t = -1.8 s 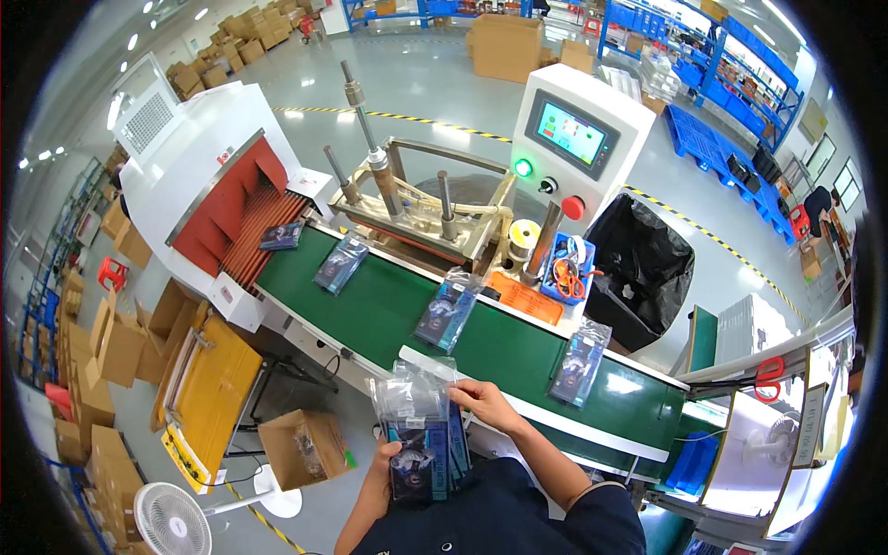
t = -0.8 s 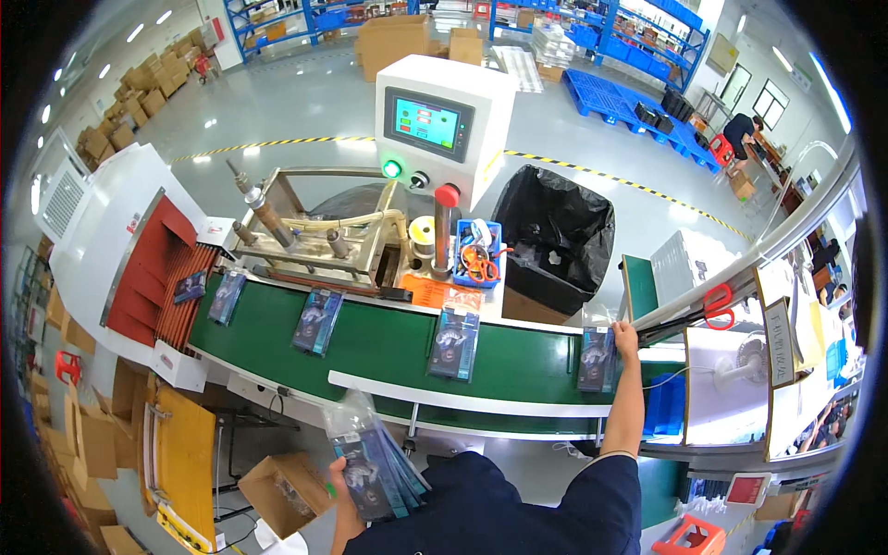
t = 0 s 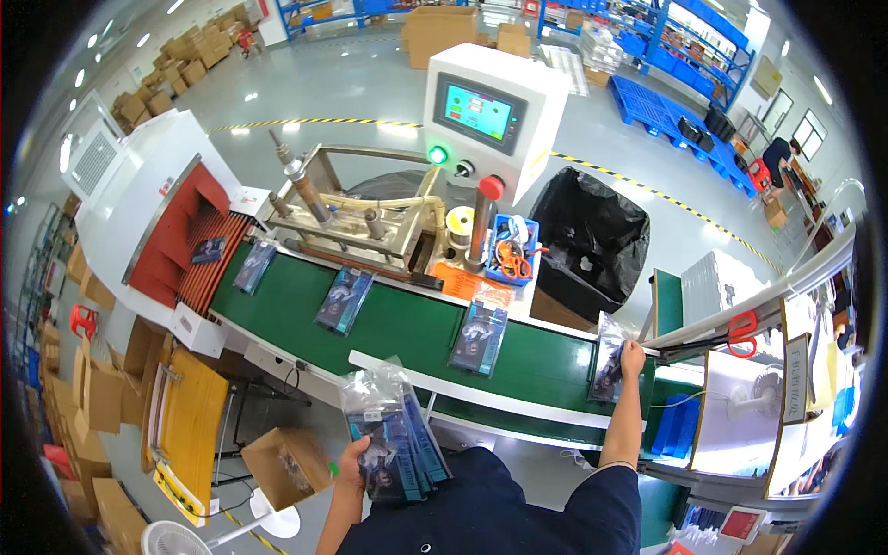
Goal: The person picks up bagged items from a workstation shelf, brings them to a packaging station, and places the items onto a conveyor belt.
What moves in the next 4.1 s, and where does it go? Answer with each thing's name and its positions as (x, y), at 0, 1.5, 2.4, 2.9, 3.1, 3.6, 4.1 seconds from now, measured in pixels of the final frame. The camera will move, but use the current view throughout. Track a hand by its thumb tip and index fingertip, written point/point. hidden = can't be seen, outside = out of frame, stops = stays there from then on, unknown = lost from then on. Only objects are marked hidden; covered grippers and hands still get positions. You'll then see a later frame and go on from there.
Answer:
first bunch of bagged blue packages: (394, 441) (336, 426) (366, 427) (395, 430) (397, 435) (341, 415) (342, 416)
bagged blue package: (608, 364) (331, 302) stops
bagged blue package: hidden (633, 351) (609, 368) (467, 346) stops
bagged blue package: hidden hidden hidden hidden hidden (397, 436) (570, 353)
left hand: (365, 439)/(383, 425) (307, 424)/(322, 412) (338, 425)/(355, 412) (374, 431)/(391, 419) (379, 439)/(392, 424) (319, 414)/(330, 402) (318, 414)/(330, 404)
right hand: (627, 339)/(628, 345) (664, 327)/(660, 332) (625, 339)/(625, 342) (473, 378)/(468, 372) (417, 402)/(408, 399) (415, 398)/(411, 398) (604, 328)/(597, 333)

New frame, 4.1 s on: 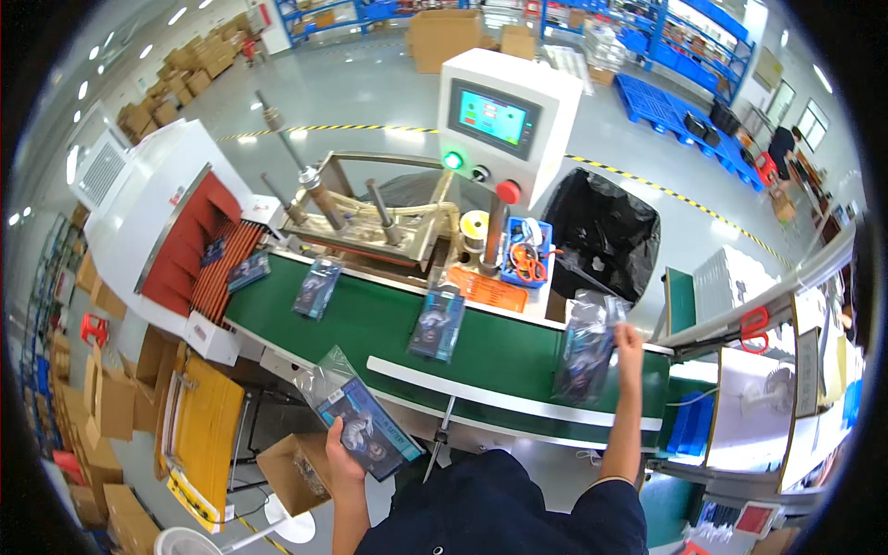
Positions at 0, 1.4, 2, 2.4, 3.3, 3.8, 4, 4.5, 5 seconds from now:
first bunch of bagged blue packages: (361, 420) (411, 432) hidden hidden hidden hidden hidden hidden hidden
bagged blue package: (587, 354) (627, 364) (505, 344) stops
bagged blue package: hidden hidden (403, 458) (417, 499) (687, 382) (626, 364) (618, 363) (628, 366) (628, 366)
left hand: (337, 419)/(348, 409) (398, 428)/(406, 418) (394, 457)/(404, 447) (383, 477)/(394, 467) (540, 485)/(541, 475) (538, 477)/(536, 469) (541, 479)/(539, 471) (515, 501)/(515, 491) (540, 553)/(544, 546)
right hand: (619, 327)/(613, 333) (601, 339)/(606, 337) (419, 427)/(412, 426) (427, 476)/(421, 468) (702, 351)/(700, 352) (637, 341)/(636, 343) (630, 341)/(629, 345) (628, 362)/(630, 359) (587, 540)/(587, 540)

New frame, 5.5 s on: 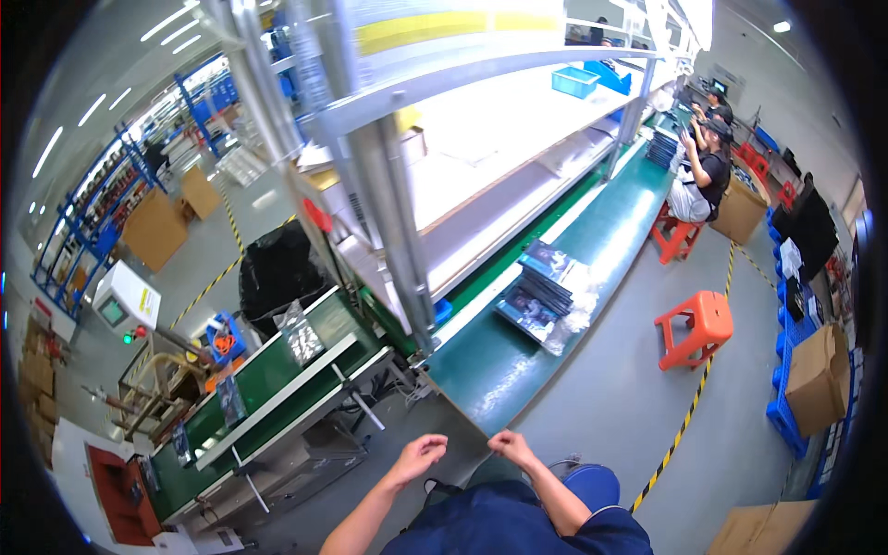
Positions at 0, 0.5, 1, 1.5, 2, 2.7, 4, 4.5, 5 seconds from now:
second bunch of bagged blue packages: (534, 316) (527, 319) (529, 325) (534, 326) (532, 341) (427, 461) (246, 481) (233, 485) (215, 481)
bagged blue package: hidden hidden hidden hidden hidden hidden (259, 359) (230, 393) (210, 397)
left hand: (445, 447)/(447, 439) (501, 308)/(479, 305) (499, 323)/(495, 331) (512, 326)/(503, 336) (498, 342)/(495, 347) (453, 488)/(420, 465) (270, 516)/(274, 497) (258, 518)/(263, 503) (243, 512)/(250, 500)
right hand: (491, 442)/(492, 442) (539, 343)/(542, 346) (539, 346)/(535, 354) (548, 348)/(544, 354) (560, 370)/(557, 372) (443, 462)/(429, 434) (272, 333)/(275, 335) (248, 373)/(257, 369) (234, 392)/(236, 387)

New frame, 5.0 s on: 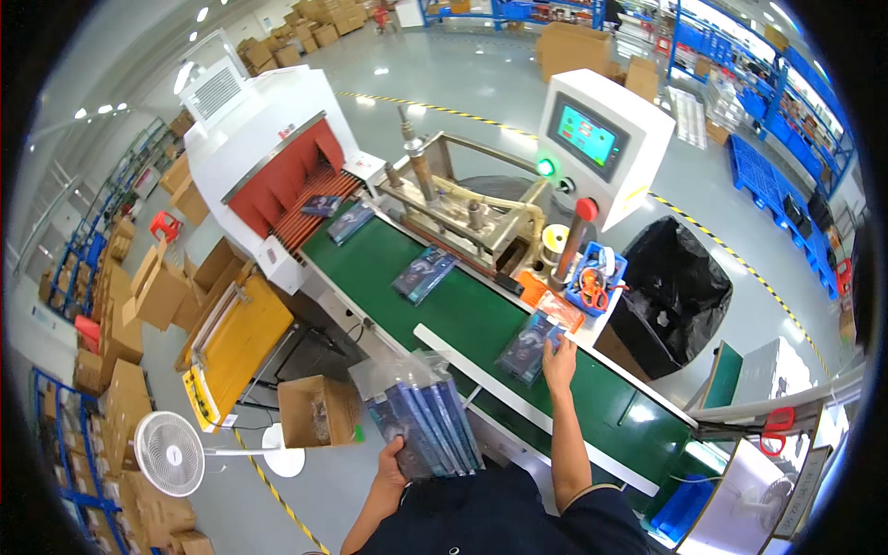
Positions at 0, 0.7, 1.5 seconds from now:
second bunch of bagged blue packages: (423, 420) (449, 432) (452, 371)
left hand: (395, 441)/(414, 429) (430, 451)/(442, 441) (439, 391)/(453, 380)
right hand: (542, 345)/(548, 341) (505, 365)/(501, 367) (534, 406)/(532, 401)

